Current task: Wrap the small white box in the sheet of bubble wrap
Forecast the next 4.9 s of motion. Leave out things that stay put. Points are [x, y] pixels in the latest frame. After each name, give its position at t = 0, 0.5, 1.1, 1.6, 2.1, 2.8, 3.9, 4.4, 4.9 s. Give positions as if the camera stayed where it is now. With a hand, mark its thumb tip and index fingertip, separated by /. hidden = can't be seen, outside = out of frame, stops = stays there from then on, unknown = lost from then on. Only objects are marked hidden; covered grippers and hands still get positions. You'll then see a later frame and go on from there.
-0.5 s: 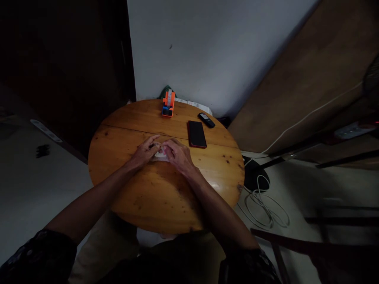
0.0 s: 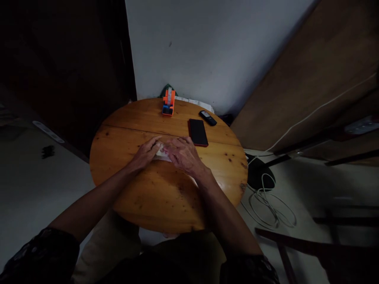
left hand: [161, 143]/[162, 136] [163, 148]/[162, 135] [159, 143]/[159, 134] [159, 152]/[161, 137] [161, 155]/[164, 138] [162, 155]/[164, 147] [164, 153]/[164, 147] [161, 156]/[164, 149] [158, 155]/[162, 146]
right hand: [168, 151]/[161, 149] [167, 156]/[163, 146] [167, 156]/[167, 142] [165, 160]/[165, 141] [166, 158]/[165, 143] [167, 147]/[165, 150] [169, 156]/[163, 153] [172, 152]/[166, 149] [179, 142]/[176, 144]

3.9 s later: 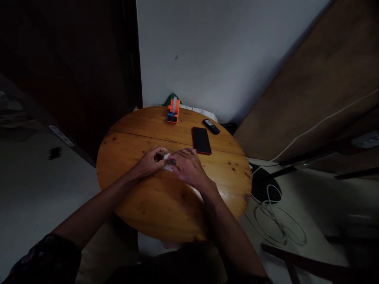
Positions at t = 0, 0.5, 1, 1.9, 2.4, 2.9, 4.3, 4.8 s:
left hand: [168, 160]/[168, 154] [164, 162]/[167, 156] [162, 162]/[166, 152] [162, 157]/[163, 152] [167, 161]/[170, 157] [167, 162]/[169, 155] [156, 150]/[157, 142] [167, 165]/[165, 146]
right hand: [172, 163]/[166, 160] [175, 160]/[170, 156] [183, 150]/[180, 152] [178, 153]/[178, 149] [168, 143]/[171, 139] [171, 157]/[165, 152] [179, 154]/[177, 149] [171, 158]/[170, 157]

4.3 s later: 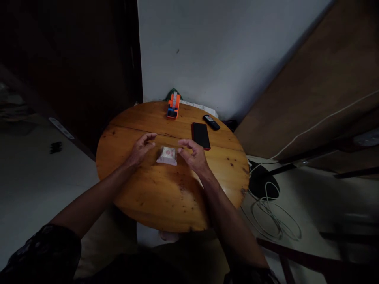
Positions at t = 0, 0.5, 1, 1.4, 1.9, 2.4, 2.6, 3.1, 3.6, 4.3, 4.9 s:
small white box with red print: [169, 154] [168, 153] [169, 161] [170, 161] [168, 163] [166, 167] [166, 167] [167, 160] stops
left hand: [156, 143]/[157, 136] [166, 159]/[165, 140] [170, 164]/[170, 141] [170, 169]/[170, 140] [170, 166]/[168, 138] [165, 158]/[170, 147] [164, 156]/[171, 143] [165, 151]/[162, 139] [153, 147]/[154, 145] [160, 153]/[163, 142] [148, 168]/[156, 167]
right hand: [178, 148]/[177, 143] [170, 152]/[169, 150] [183, 141]/[182, 144] [186, 139]/[185, 137] [176, 149]/[181, 137] [184, 141]/[187, 140] [169, 151]/[174, 145] [187, 145]/[189, 140] [189, 145]/[190, 137] [178, 150]/[176, 146] [185, 157]/[174, 145]

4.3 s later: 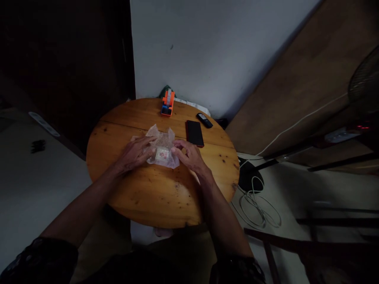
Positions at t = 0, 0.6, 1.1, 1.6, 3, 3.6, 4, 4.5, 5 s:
small white box with red print: [163, 155] [163, 155] [163, 155] [161, 158] [209, 165] [209, 165] [209, 165] [207, 163] [157, 152]
sheet of bubble wrap: [162, 148] [163, 151] [160, 158] [155, 154] [159, 155] [157, 156] stops
left hand: [155, 151]/[158, 139] [143, 166]/[152, 165] [147, 181]/[148, 185] [164, 174]/[161, 143] [167, 187]/[170, 160] [156, 187]/[158, 158] [174, 178]/[173, 155] [174, 182]/[175, 161] [177, 182]/[179, 161]
right hand: [174, 148]/[171, 144] [180, 154]/[169, 143] [177, 167]/[179, 169] [162, 163]/[166, 149] [157, 155]/[160, 152] [171, 157]/[171, 149] [173, 158]/[173, 148] [205, 166]/[208, 153] [155, 148]/[157, 149]

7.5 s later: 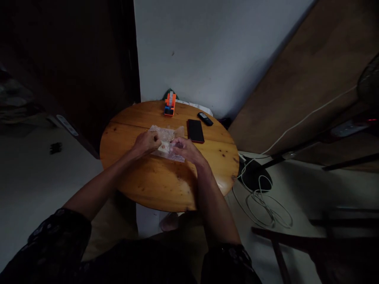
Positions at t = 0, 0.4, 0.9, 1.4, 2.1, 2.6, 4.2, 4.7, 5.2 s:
small white box with red print: [165, 148] [165, 148] [165, 148] [165, 148] [161, 152] [156, 152] [166, 151] [159, 150] [158, 147]
left hand: [158, 141]/[158, 143] [163, 146]/[162, 142] [161, 146]/[157, 147] [163, 147]/[161, 148] [159, 143]/[158, 142] [149, 148]/[144, 150] [168, 154]/[165, 152] [167, 152]/[170, 143] [167, 149]/[167, 141]
right hand: [169, 149]/[172, 147] [169, 146]/[172, 147] [170, 145]/[172, 147] [169, 146]/[171, 146] [162, 152]/[160, 149] [161, 151]/[158, 149] [176, 148]/[181, 137] [167, 148]/[165, 138] [165, 157]/[160, 136]

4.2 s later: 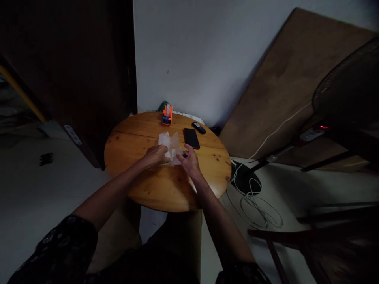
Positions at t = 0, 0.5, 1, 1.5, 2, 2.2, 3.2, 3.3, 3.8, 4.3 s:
small white box with red print: [170, 156] [165, 155] [163, 152] [166, 156] stops
left hand: [169, 159]/[166, 158] [168, 158]/[170, 150] [168, 155]/[167, 147] [166, 158]/[165, 153] [167, 157]/[167, 146] [166, 157]/[167, 143] [167, 159]/[168, 157] [167, 159]/[168, 157] [167, 158]/[169, 152] [167, 158]/[172, 153]
right hand: [176, 154]/[180, 143] [168, 154]/[165, 145] [166, 163]/[161, 143] [175, 147]/[172, 139] [172, 151]/[165, 140] [170, 152]/[163, 143] [169, 131]/[167, 127] [170, 132]/[170, 129] [165, 138]/[168, 134] unknown

